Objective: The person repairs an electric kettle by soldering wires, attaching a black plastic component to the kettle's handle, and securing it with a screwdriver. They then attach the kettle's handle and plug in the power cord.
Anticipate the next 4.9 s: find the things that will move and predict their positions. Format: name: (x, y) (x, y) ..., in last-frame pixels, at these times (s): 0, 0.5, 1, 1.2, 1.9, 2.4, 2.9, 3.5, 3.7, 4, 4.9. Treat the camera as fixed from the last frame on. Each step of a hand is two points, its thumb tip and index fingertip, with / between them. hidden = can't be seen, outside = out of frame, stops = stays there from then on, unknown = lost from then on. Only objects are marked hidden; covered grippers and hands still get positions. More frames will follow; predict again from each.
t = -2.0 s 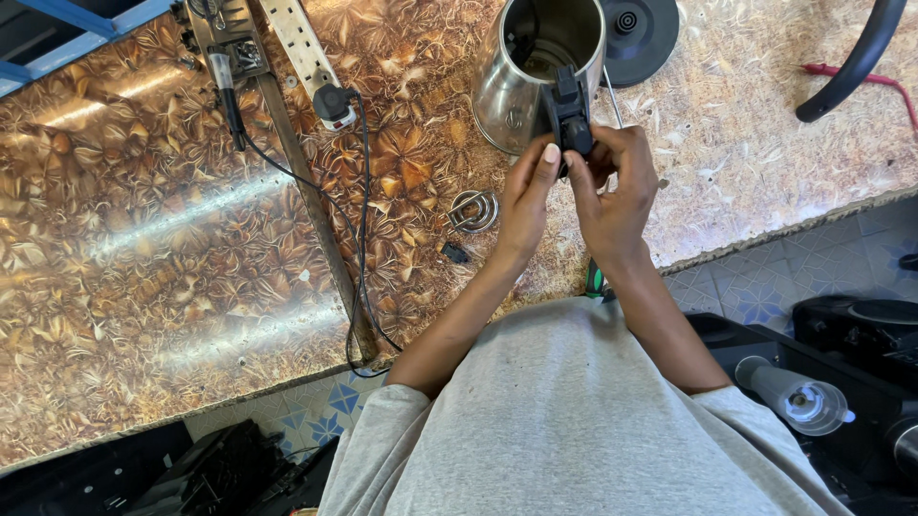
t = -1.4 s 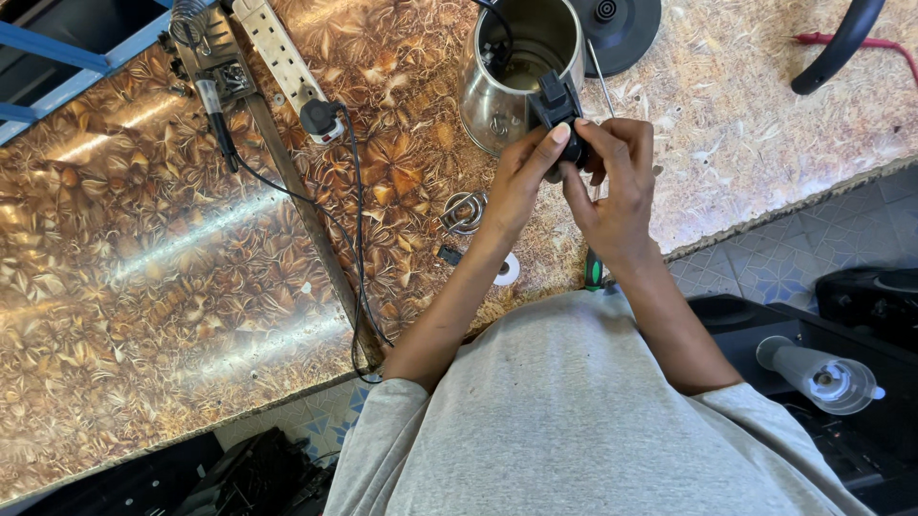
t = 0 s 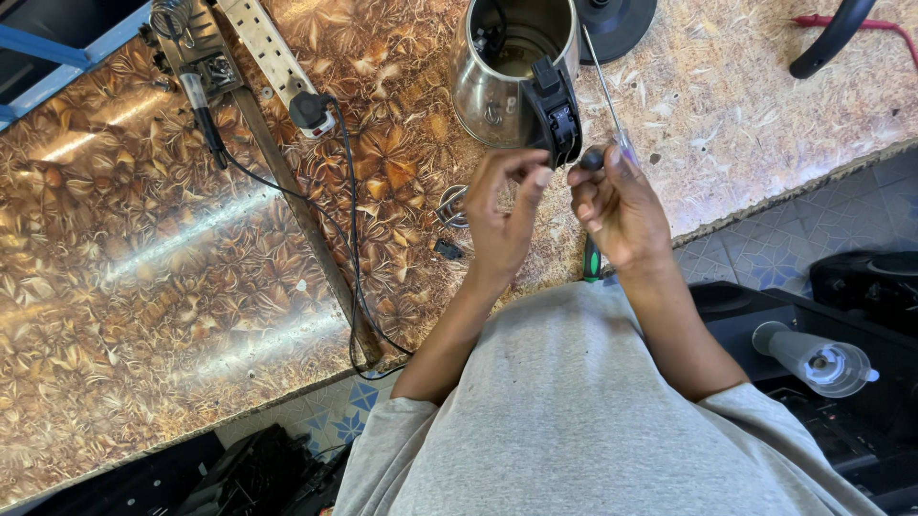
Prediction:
small black plastic switch button: (591, 161) (566, 181) (577, 174) (594, 148) (561, 125) (558, 125) (563, 127) (565, 127) (567, 131) (579, 123) (569, 129)
left hand: (541, 180)/(545, 159) (576, 201)/(576, 187) (558, 193)/(578, 179) (563, 195)/(579, 173) (568, 157)/(564, 149) (561, 158)/(562, 150) (561, 158)/(564, 150) (562, 160)/(567, 147) (563, 158)/(569, 143) (564, 159)/(565, 161) (563, 156)/(570, 157)
right hand: (615, 162)/(592, 171) (578, 198)/(577, 157) (585, 187)/(581, 160) (600, 158)/(601, 138) (566, 132)/(562, 107) (566, 124)/(551, 111) (575, 123)/(559, 112) (579, 126)/(567, 117) (582, 130)/(571, 120) (586, 126)/(597, 111) (569, 146)/(588, 139)

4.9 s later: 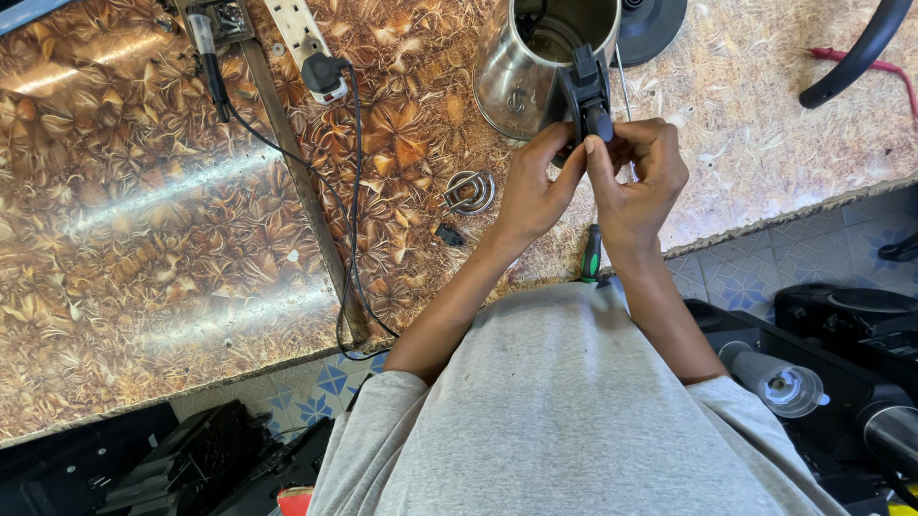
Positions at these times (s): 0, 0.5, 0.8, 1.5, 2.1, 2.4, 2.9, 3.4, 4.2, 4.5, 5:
small black plastic switch button: (598, 125) (596, 119) (594, 115) (589, 106) (586, 104) (586, 104) (587, 111) (589, 110) (588, 117) stops
left hand: (590, 150)/(595, 153) (590, 152)/(599, 151) (593, 154)/(597, 150) (594, 125)/(592, 159) (592, 127)/(591, 134) (595, 124)/(590, 142) (597, 116)/(587, 150) (558, 112)/(566, 161) (591, 120)/(581, 159) (588, 120)/(579, 159) (580, 139)/(581, 154)
right hand: (597, 141)/(618, 137) (593, 136)/(614, 136) (589, 131)/(612, 130) (582, 142)/(614, 103) (594, 137)/(595, 97) (594, 137)/(595, 100) (586, 155)/(593, 104) (598, 142)/(572, 119) (576, 160)/(573, 140) stops

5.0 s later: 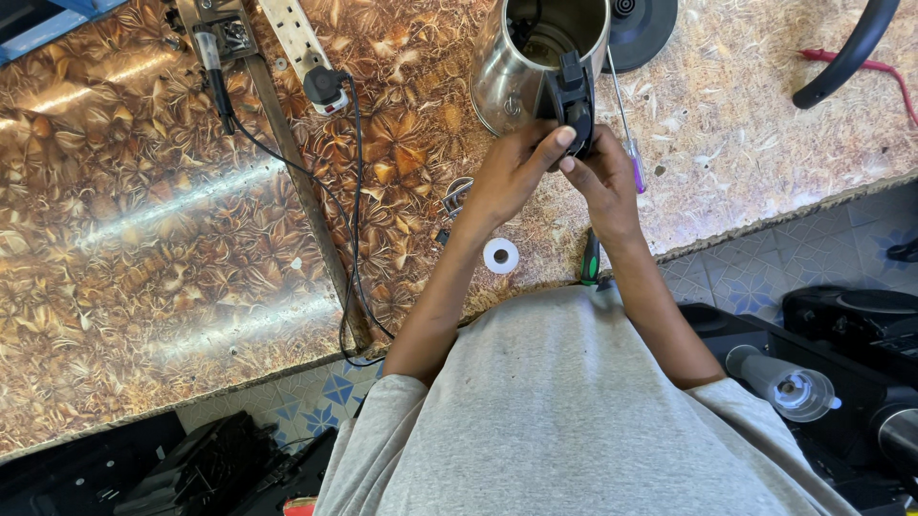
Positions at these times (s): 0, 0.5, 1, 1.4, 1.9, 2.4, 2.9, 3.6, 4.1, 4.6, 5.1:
long purple-handled screwdriver: (624, 116) (624, 117) (648, 107) (685, 107) (678, 112) stops
black power cord with plug: (524, 24) (524, 24) (524, 24) (524, 24) (524, 24) (524, 24) (524, 24) (521, 2) (366, 4) (413, 38) (429, 54)
left hand: (572, 142)/(574, 157) (417, 165)/(438, 159) (431, 169)/(450, 164) (441, 165)/(458, 162) (441, 165)/(459, 163) (444, 166)/(460, 162) (490, 84)/(488, 52) outside outside (410, 97)/(410, 80) (430, 162)/(432, 146)
right hand: (566, 166)/(563, 144) (623, 173)/(641, 139) (659, 172)/(660, 135) (685, 175)/(691, 140) (681, 173)/(684, 143) (687, 169)/(689, 141) (688, 161)/(689, 145) (694, 172)/(691, 153) (684, 171)/(679, 156) (687, 163)/(680, 149) (749, 144)/(750, 122)

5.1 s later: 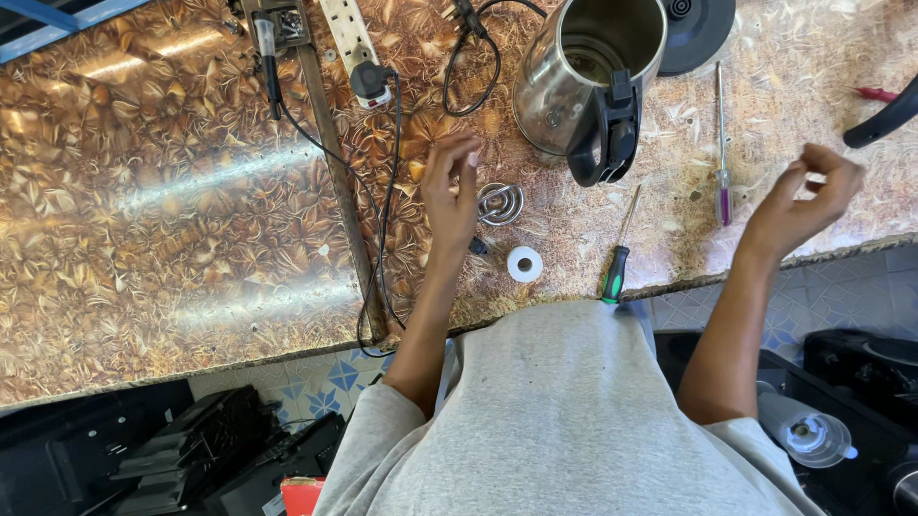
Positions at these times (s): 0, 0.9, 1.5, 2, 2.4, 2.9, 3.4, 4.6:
black curved kettle handle with lid: (889, 118) (907, 84) outside (724, 60) (665, 82) (631, 91) (628, 88) (618, 90)
left hand: (474, 165)/(479, 150) (484, 180)/(490, 170) (526, 189)/(536, 179) (533, 193)/(545, 183) (539, 194)/(550, 186) (539, 194)/(552, 184) (538, 195)/(550, 185) (568, 184)/(580, 161)

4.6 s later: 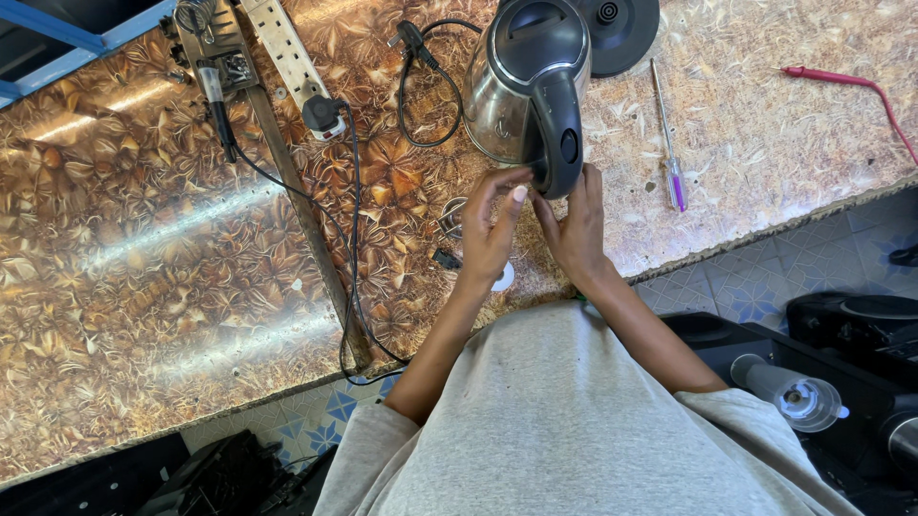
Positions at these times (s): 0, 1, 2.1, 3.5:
stainless steel kettle body: (515, 100) (521, 98) (523, 80) (504, 114)
small black plastic switch button: (569, 145) (569, 145) (487, 44) hidden
black curved kettle handle with lid: (555, 100) (555, 100) (500, 82) (487, 92)
left hand: (518, 196)/(527, 172) (593, 174)/(595, 176) (539, 123)/(539, 97) (499, 91)/(506, 55)
right hand: (535, 200)/(555, 172) (550, 195)/(550, 173) (516, 225)/(543, 190) (526, 197)/(529, 175)

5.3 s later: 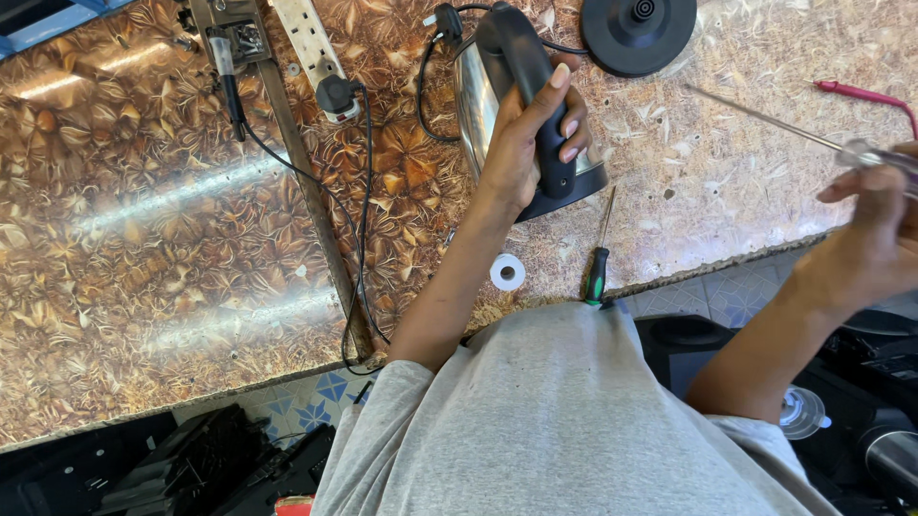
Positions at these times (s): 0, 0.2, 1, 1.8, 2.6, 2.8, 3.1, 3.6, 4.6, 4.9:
stainless steel kettle body: (519, 122) (517, 121) (511, 121) (512, 121) (513, 115) (519, 122) (525, 116) (517, 116) (522, 126) (530, 145)
long purple-handled screwdriver: (818, 139) (800, 184) (732, 150) (651, 155) (773, 68) (795, 52) (676, 148) (658, 181) hidden hidden
black curved kettle handle with lid: (532, 75) (537, 72) (540, 74) (538, 74) (536, 69) (546, 87) (557, 81) (553, 90) (580, 64) (605, 77)
left hand: (565, 86)/(584, 80) (574, 82)/(591, 71) (574, 87)/(591, 72) (572, 84)/(586, 78) (561, 78)/(586, 68) (525, 73)/(589, 70) (535, 65)/(596, 66) (526, 68)/(586, 68) (545, 87)/(583, 70) (600, 173)/(608, 140)
right hand: (874, 177)/(877, 182) (912, 193)/(889, 189) (802, 144)/(796, 119) (671, 164)/(717, 104) unknown

